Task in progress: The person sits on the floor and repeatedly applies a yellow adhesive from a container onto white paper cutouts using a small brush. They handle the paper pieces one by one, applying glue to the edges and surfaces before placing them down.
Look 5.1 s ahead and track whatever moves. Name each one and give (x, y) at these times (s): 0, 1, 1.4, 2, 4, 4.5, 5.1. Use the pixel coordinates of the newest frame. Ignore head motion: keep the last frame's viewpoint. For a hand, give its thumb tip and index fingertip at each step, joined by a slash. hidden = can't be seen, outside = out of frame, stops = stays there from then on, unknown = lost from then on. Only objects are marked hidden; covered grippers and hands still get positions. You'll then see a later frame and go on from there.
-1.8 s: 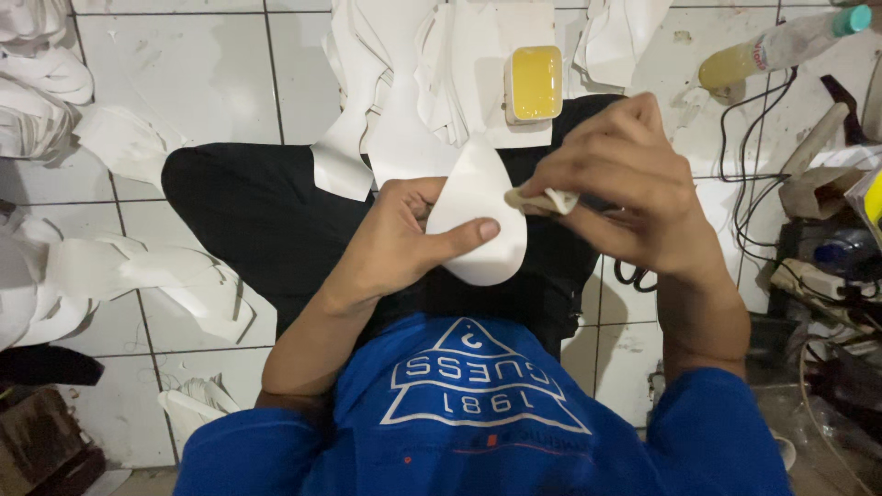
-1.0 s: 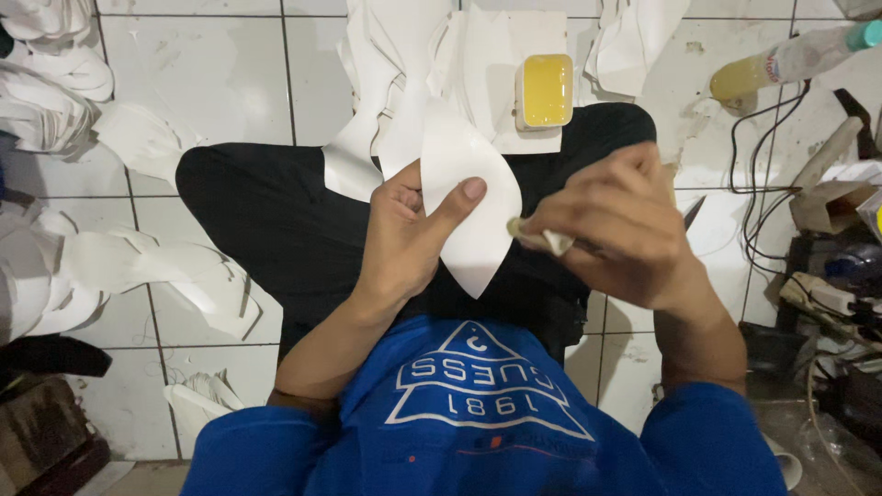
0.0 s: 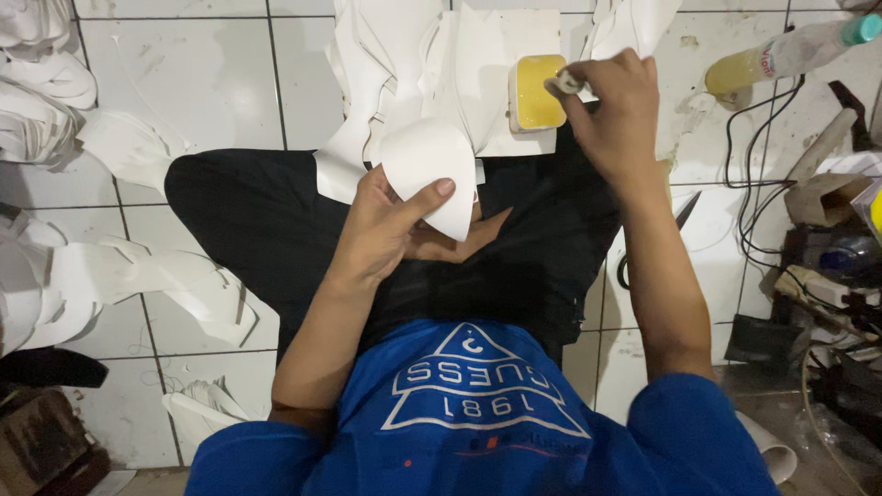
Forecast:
small rolled glue brush: (565, 84) (538, 183) (530, 203) (523, 236) (624, 148) (638, 145) (578, 143)
white teardrop-shaped cutout: (431, 174) (459, 200) (454, 194) (459, 181) outside outside outside
left hand: (450, 183)/(446, 152) (485, 220)/(477, 191) (480, 204)/(476, 176) (481, 230)/(477, 185) outside outside outside
right hand: (548, 88)/(562, 86) (523, 194)/(528, 179) (509, 210)/(521, 194) (511, 232)/(520, 223) (620, 144)/(627, 145) (629, 142)/(638, 142) (567, 146)/(576, 137)

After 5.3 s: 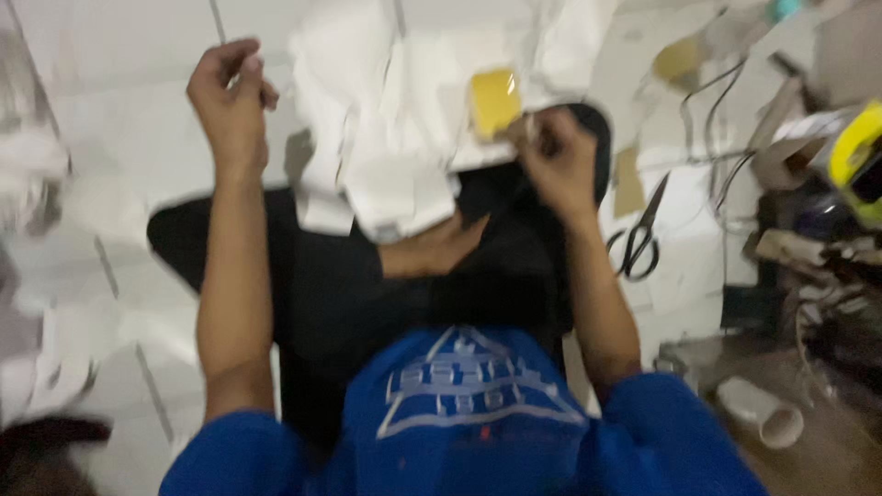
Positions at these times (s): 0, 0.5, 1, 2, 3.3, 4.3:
small rolled glue brush: (521, 131) (524, 126) (557, 138) (580, 158) (511, 128) (533, 126)
long white narrow-waisted cutout: (364, 121) (364, 121) (364, 121) (384, 129) (378, 145) (383, 145)
left hand: (254, 58)/(253, 48) (257, 129)/(279, 129) (361, 79)/(350, 85) (312, 84)/(318, 60) (390, 121)/(329, 109) (340, 119)/(340, 114)
right hand: (518, 133)/(528, 134) (517, 126)/(527, 120) (548, 139)/(560, 130) (571, 157)/(582, 153) (507, 128)/(510, 127) (518, 125)/(532, 121)

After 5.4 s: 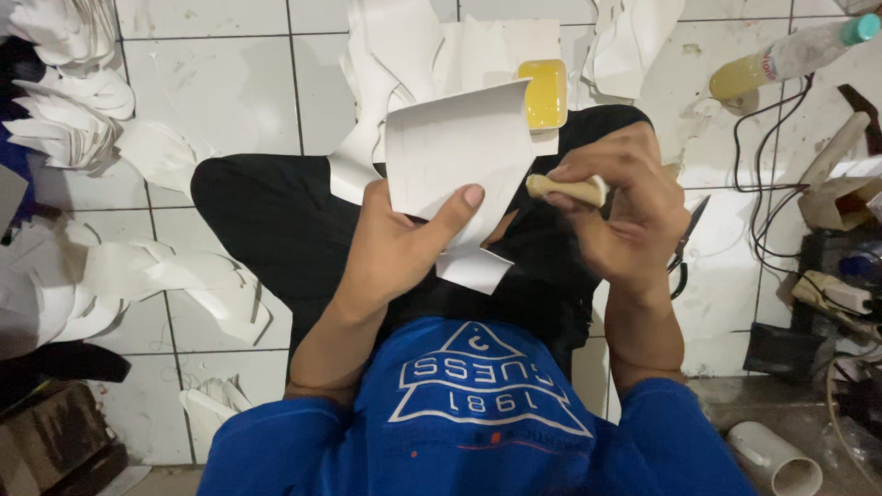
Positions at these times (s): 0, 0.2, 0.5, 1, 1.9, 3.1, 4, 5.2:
small rolled glue brush: (565, 189) (554, 192) (568, 171) (525, 234) (556, 220) (512, 271) (511, 227) (528, 238)
long white narrow-waisted cutout: (458, 165) (458, 173) (462, 164) (444, 137) (460, 136) (468, 151) (457, 248) (456, 225)
left hand: (474, 194)/(473, 177) (476, 204)/(475, 193) (479, 205)/(475, 190) (469, 178)/(469, 157) (477, 196)/(457, 209) (466, 143)/(459, 159) (470, 189)/(437, 218) (469, 209)/(462, 130)
right hand: (548, 188)/(560, 178) (533, 194)/(550, 181) (549, 168)/(568, 159) (497, 239)/(513, 227) (552, 228)/(546, 213) (495, 291)/(489, 283) (507, 224)/(495, 217) (529, 217)/(507, 228)

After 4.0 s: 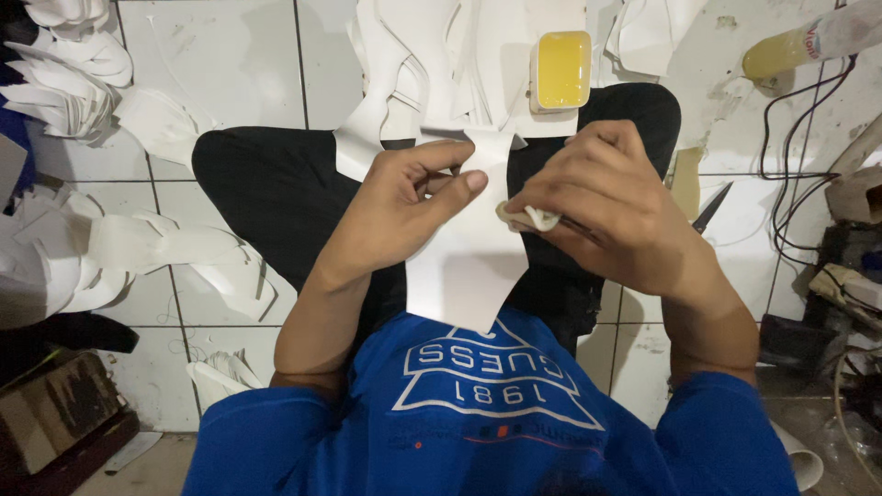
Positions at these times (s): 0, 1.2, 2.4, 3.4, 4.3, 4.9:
small rolled glue brush: (528, 216) (545, 229) (638, 168) (625, 116) (564, 64) (562, 65)
long white narrow-waisted cutout: (469, 237) (469, 210) outside outside hidden hidden
left hand: (485, 174)/(448, 204) (483, 195)/(478, 108) outside outside (423, 38)/(370, 16) (448, 160)/(468, 134)
right hand: (523, 213)/(510, 205) (546, 205)/(522, 216) (628, 164)/(630, 164) (616, 116)/(621, 108) (556, 68)/(567, 63) (557, 71)/(564, 62)

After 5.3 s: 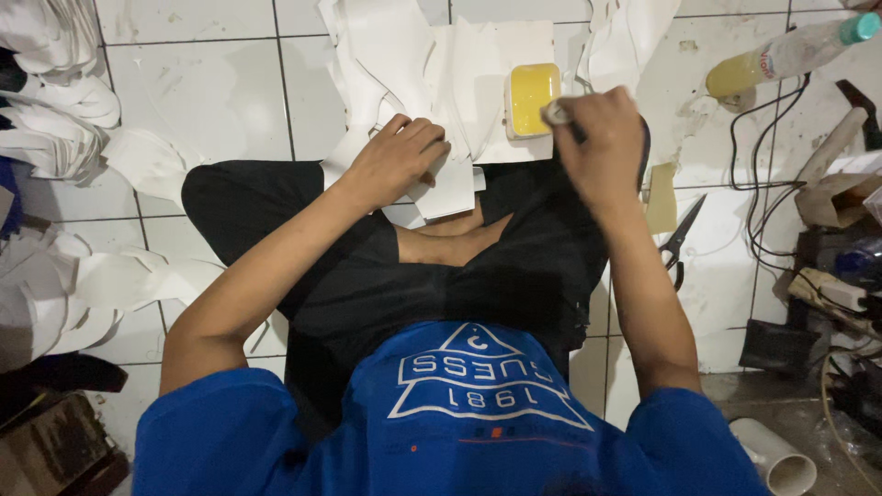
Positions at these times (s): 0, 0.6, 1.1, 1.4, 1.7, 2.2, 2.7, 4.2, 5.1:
small rolled glue brush: (555, 113) (553, 131) (550, 128) (552, 122) (552, 119) (549, 122) (547, 110) (556, 29) (551, 95)
long white narrow-waisted cutout: (419, 110) (409, 108) (411, 111) (409, 111) (389, 91) (371, 81) (368, 70) (328, 112) (342, 101)
left hand: (433, 176)/(441, 149) (423, 171)/(420, 152) (422, 121)/(350, 138) (367, 108)/(376, 111) (389, 108)/(365, 79) (372, 78)/(370, 81) (359, 48)/(361, 60) (333, 123)/(338, 135) (358, 111)/(355, 139)
right hand: (547, 111)/(556, 108) (540, 135)/(555, 124) (540, 128)/(553, 122) (543, 122)/(559, 120) (543, 125)/(558, 117) (536, 125)/(552, 116) (530, 108)/(549, 101) (531, 31)/(554, 21) (520, 101)/(539, 86)

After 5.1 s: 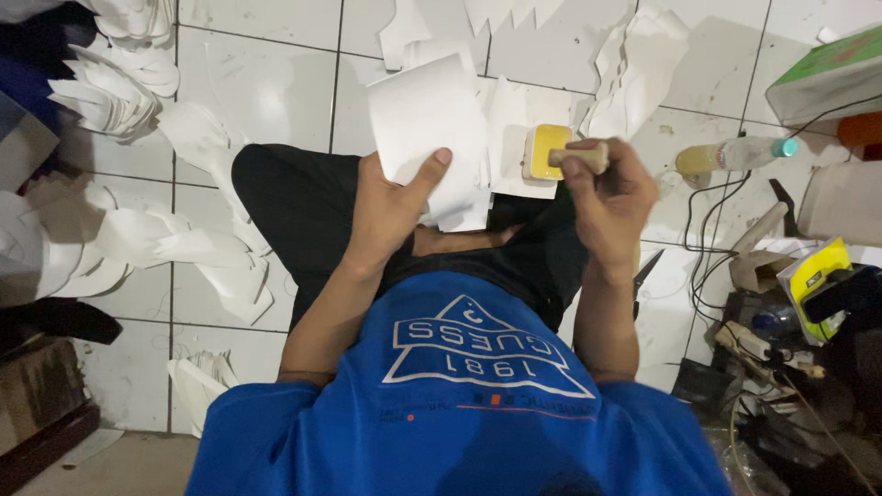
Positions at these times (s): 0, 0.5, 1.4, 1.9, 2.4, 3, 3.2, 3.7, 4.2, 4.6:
small rolled glue brush: (579, 158) (541, 143) (526, 219) (504, 229) (540, 149) (515, 206) (515, 245) (540, 166) (523, 180) (529, 187)
long white narrow-waisted cutout: (430, 132) (456, 145) (452, 123) (475, 130) (479, 126) (479, 129) (476, 144) (475, 202) (473, 214) (472, 195)
left hand: (454, 147)/(440, 164) (475, 158)/(463, 159) (472, 129)/(453, 149) (481, 167)/(467, 167) (489, 176)/(474, 178) (477, 163)/(474, 158) (474, 140)/(469, 124) (478, 174)/(478, 160) (480, 165)/(486, 152) (495, 198)/(502, 154)
right hand: (556, 158)/(571, 150) (521, 145)/(531, 135) (514, 229)/(513, 218) (490, 247)/(487, 231) (520, 158)/(535, 143) (509, 214)/(507, 203) (505, 254)/(500, 248) (520, 180)/(530, 164) (521, 184)/(520, 173) (525, 190)/(524, 180)

